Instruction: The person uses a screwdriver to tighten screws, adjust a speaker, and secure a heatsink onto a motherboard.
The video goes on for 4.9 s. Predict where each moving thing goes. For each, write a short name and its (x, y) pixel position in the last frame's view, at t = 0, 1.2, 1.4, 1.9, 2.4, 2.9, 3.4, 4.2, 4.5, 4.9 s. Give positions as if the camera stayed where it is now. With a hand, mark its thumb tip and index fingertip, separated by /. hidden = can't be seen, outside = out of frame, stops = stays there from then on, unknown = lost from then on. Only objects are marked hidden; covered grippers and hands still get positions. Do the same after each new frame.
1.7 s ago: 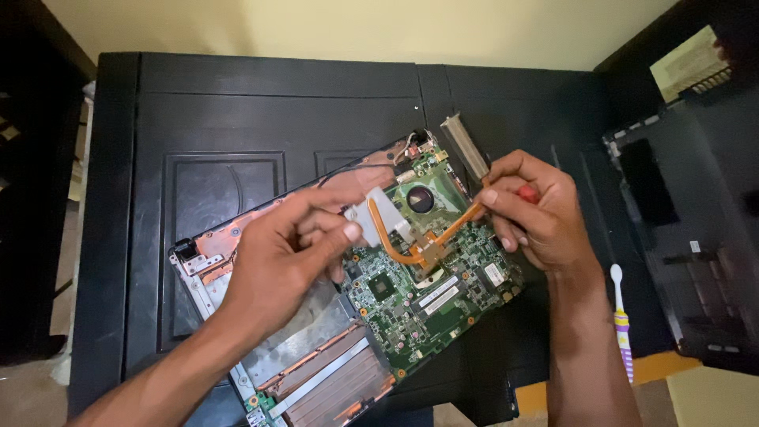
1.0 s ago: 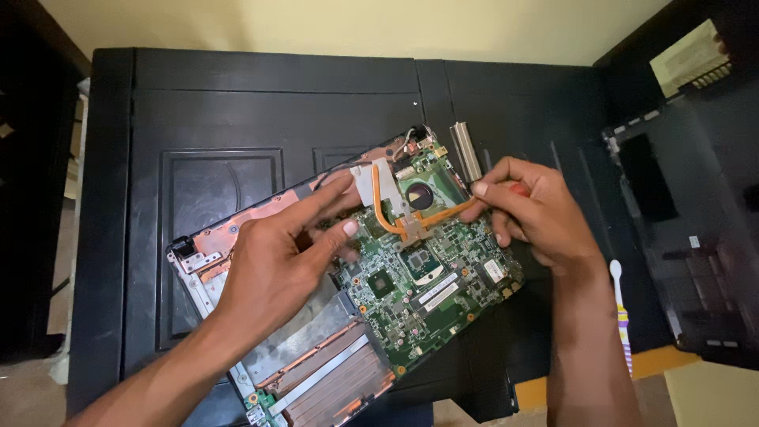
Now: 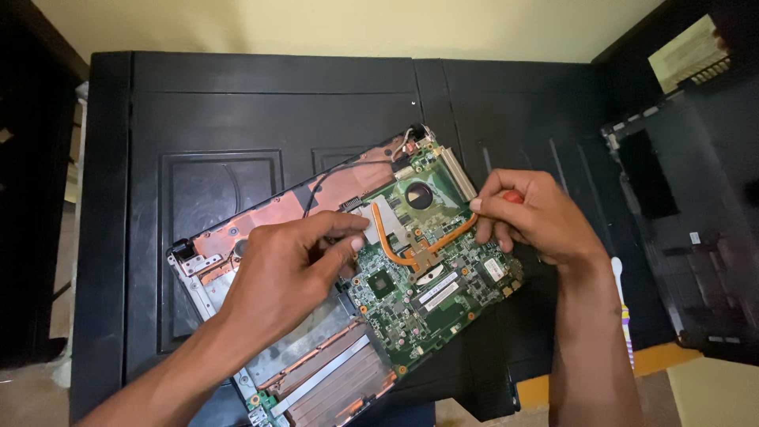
copper-pipe heatsink with silver fins: (423, 256) (427, 257) (427, 256) (426, 257) (425, 257) (423, 256) (425, 259) (435, 243) stops
red-handled screwdriver: (512, 198) (516, 202) (518, 201) (506, 190) (501, 188) (501, 187) (507, 188) stops
left hand: (356, 245)/(367, 227) (408, 303)/(422, 274) (407, 303)/(420, 275) (398, 293)/(416, 264) (397, 282)/(407, 251) (390, 277)/(390, 229) (383, 264)/(384, 215) (366, 236)/(378, 206) stops
right hand: (471, 206)/(480, 216) (476, 211)/(488, 222) (477, 209)/(491, 219) (462, 194)/(458, 165) (461, 192)/(465, 175) (460, 190)/(466, 179) (467, 184)/(474, 174) (465, 185)/(468, 176) (466, 186)/(467, 176) (478, 181)/(468, 172)

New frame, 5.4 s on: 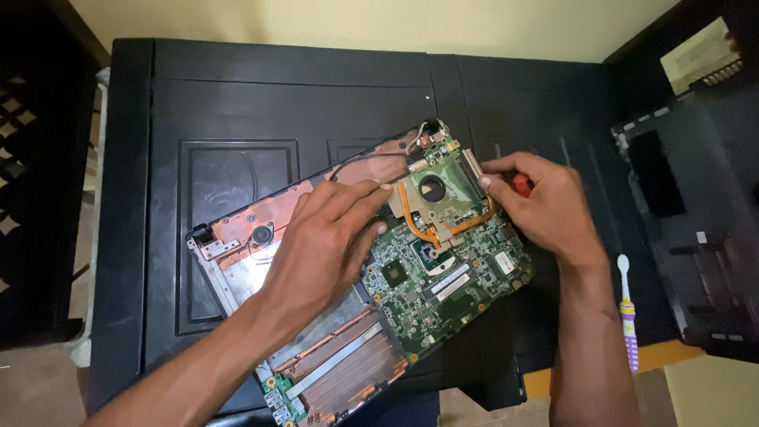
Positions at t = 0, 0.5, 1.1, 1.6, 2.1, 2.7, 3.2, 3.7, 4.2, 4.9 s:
copper-pipe heatsink with silver fins: (444, 235) (445, 235) (444, 245) (444, 244) (443, 243) (449, 240) (447, 245) (446, 241) (389, 201) (429, 246)
red-handled screwdriver: (522, 184) (517, 185) (517, 185) (521, 184) (517, 183) (519, 180) (519, 183) (517, 183) (531, 192) (546, 344)
left hand: (385, 226)/(390, 192) (387, 229)/(390, 192) (385, 231)/(392, 206) (389, 223)/(395, 201) (427, 270)/(441, 242) (432, 268)/(457, 244) (433, 268)/(449, 233) (428, 248)/(441, 221) (360, 201)/(372, 163) (410, 249)/(432, 220)
right hand: (484, 181)/(483, 169) (483, 181)/(484, 171) (479, 186)/(482, 172) (486, 179)/(482, 171) (485, 177)/(481, 174) (486, 173)/(481, 168) (487, 175)/(481, 177) (489, 174)/(485, 168) (484, 203)/(490, 151) (515, 311)/(525, 284)

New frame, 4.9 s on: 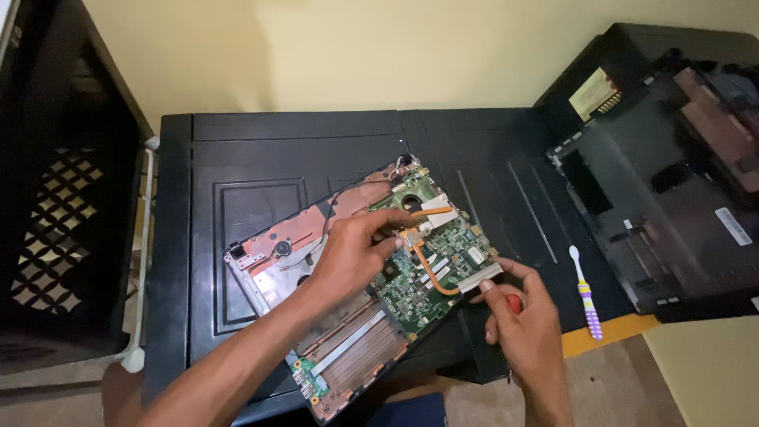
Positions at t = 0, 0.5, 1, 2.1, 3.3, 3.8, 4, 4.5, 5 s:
copper-pipe heatsink with silver fins: (414, 240) (414, 249) (413, 245) (399, 181) (445, 219) (456, 229) (477, 232) (428, 220) (417, 231)
red-handled screwdriver: (514, 305) (513, 312) (508, 318) (470, 280) (467, 272) (472, 281) (486, 286) (470, 291) (493, 313)
left hand: (400, 242)/(413, 218) (403, 252)/(416, 236) (397, 248)/(417, 230) (347, 200)/(358, 183) (358, 215)/(358, 178) (363, 217)/(365, 179) (377, 229)/(378, 185) (374, 233)/(384, 216) (380, 194)/(392, 187)
right hand: (485, 281)/(491, 263) (486, 289)/(491, 269) (481, 296)/(489, 278) (432, 267)/(449, 224) (434, 258)/(434, 258) (437, 267)/(440, 272) (452, 266)/(449, 264) (436, 273)/(440, 260) (468, 291)/(470, 286)

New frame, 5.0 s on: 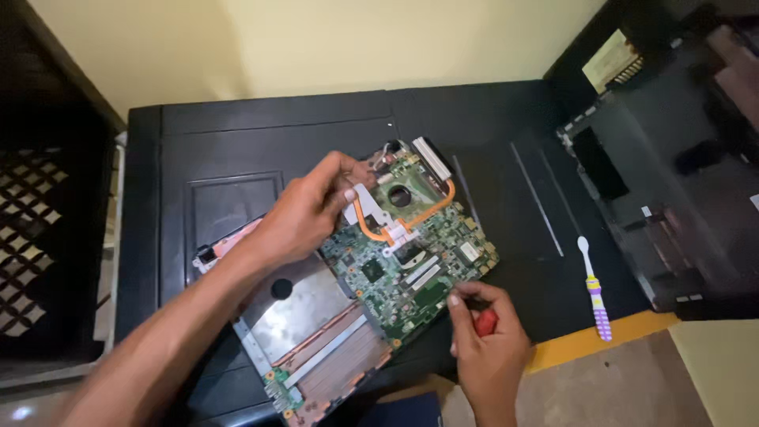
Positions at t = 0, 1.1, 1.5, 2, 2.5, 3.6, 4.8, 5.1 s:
copper-pipe heatsink with silver fins: (397, 234) (412, 242) (412, 243) (411, 245) (407, 248) (410, 243) (400, 246) (403, 245)
red-handled screwdriver: (485, 323) (488, 318) (489, 319) (489, 319) (489, 318) (482, 317) (480, 297) (472, 249)
left hand: (355, 194)/(368, 186) (405, 273)/(383, 212) (412, 277)/(384, 227) (403, 194)/(446, 178) (421, 188)/(443, 184) (408, 267)/(415, 252) (386, 260)/(404, 252) (383, 261)/(404, 253)
right hand: (457, 298)/(460, 291) (458, 296)/(457, 292) (459, 298)/(458, 291) (460, 299)/(455, 292) (459, 299)/(456, 293) (452, 298)/(451, 292) (488, 285)/(480, 244) (481, 238)/(489, 214)

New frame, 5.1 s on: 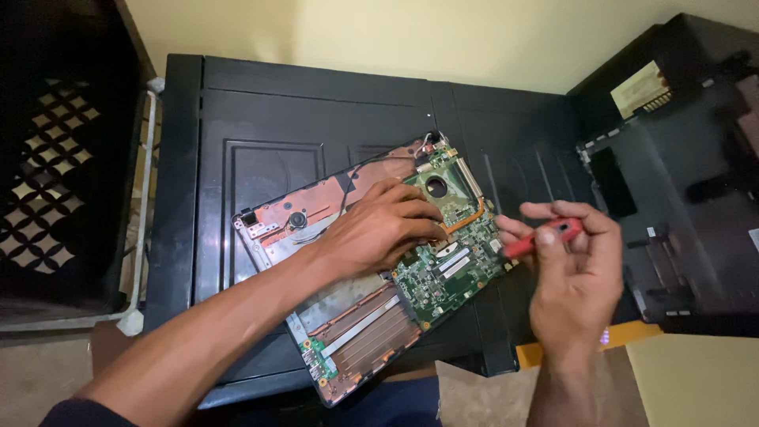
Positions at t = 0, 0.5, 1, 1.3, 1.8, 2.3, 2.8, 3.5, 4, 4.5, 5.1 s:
red-handled screwdriver: (531, 241) (485, 228) (477, 223) (479, 222) (481, 229) (482, 219) (483, 214) (479, 221) (487, 222) (480, 233) (510, 218)
left hand: (423, 243)/(445, 237) (431, 241)/(433, 233) (433, 242)/(431, 238) (430, 242)/(432, 238) (428, 239)/(435, 235) (426, 241)/(430, 239) (417, 232)/(429, 237) (422, 234)/(425, 241) (417, 238)/(431, 236) (399, 234)/(424, 229) (399, 234)/(426, 234)
right hand: (542, 231)/(553, 210) (490, 218)/(508, 200) (495, 216)/(498, 185) (490, 211)/(495, 185) (490, 219)/(500, 184) (491, 212)/(504, 172) (490, 198)/(501, 166) (476, 208)/(484, 174) (484, 206)/(497, 184) (483, 218)/(486, 211) (525, 197)/(522, 204)

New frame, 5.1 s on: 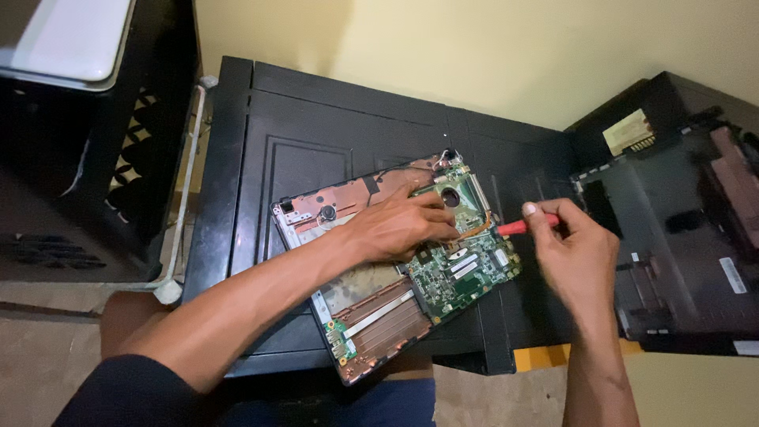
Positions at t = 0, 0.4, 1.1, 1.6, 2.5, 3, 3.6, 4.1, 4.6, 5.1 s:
red-handled screwdriver: (521, 227) (523, 228) (506, 238) (500, 236) (486, 229) (483, 231) (475, 241) (491, 253) (490, 239) (480, 249)
left hand: (416, 237)/(441, 238) (417, 237)/(457, 234) (417, 237)/(455, 237) (421, 239)/(455, 237) (413, 246)/(456, 238) (419, 241)/(439, 243) (435, 250)/(454, 251) (475, 263)/(482, 255) (474, 259)/(464, 256) (474, 260)/(476, 253)
right hand: (536, 208)/(531, 215) (534, 211)/(533, 222) (509, 223)/(515, 231) (501, 222)/(510, 227) (489, 236)/(484, 210) (475, 224)/(483, 202) (479, 234)/(474, 195) (511, 247)/(502, 216) (488, 244)/(491, 226) (494, 240)/(499, 235)

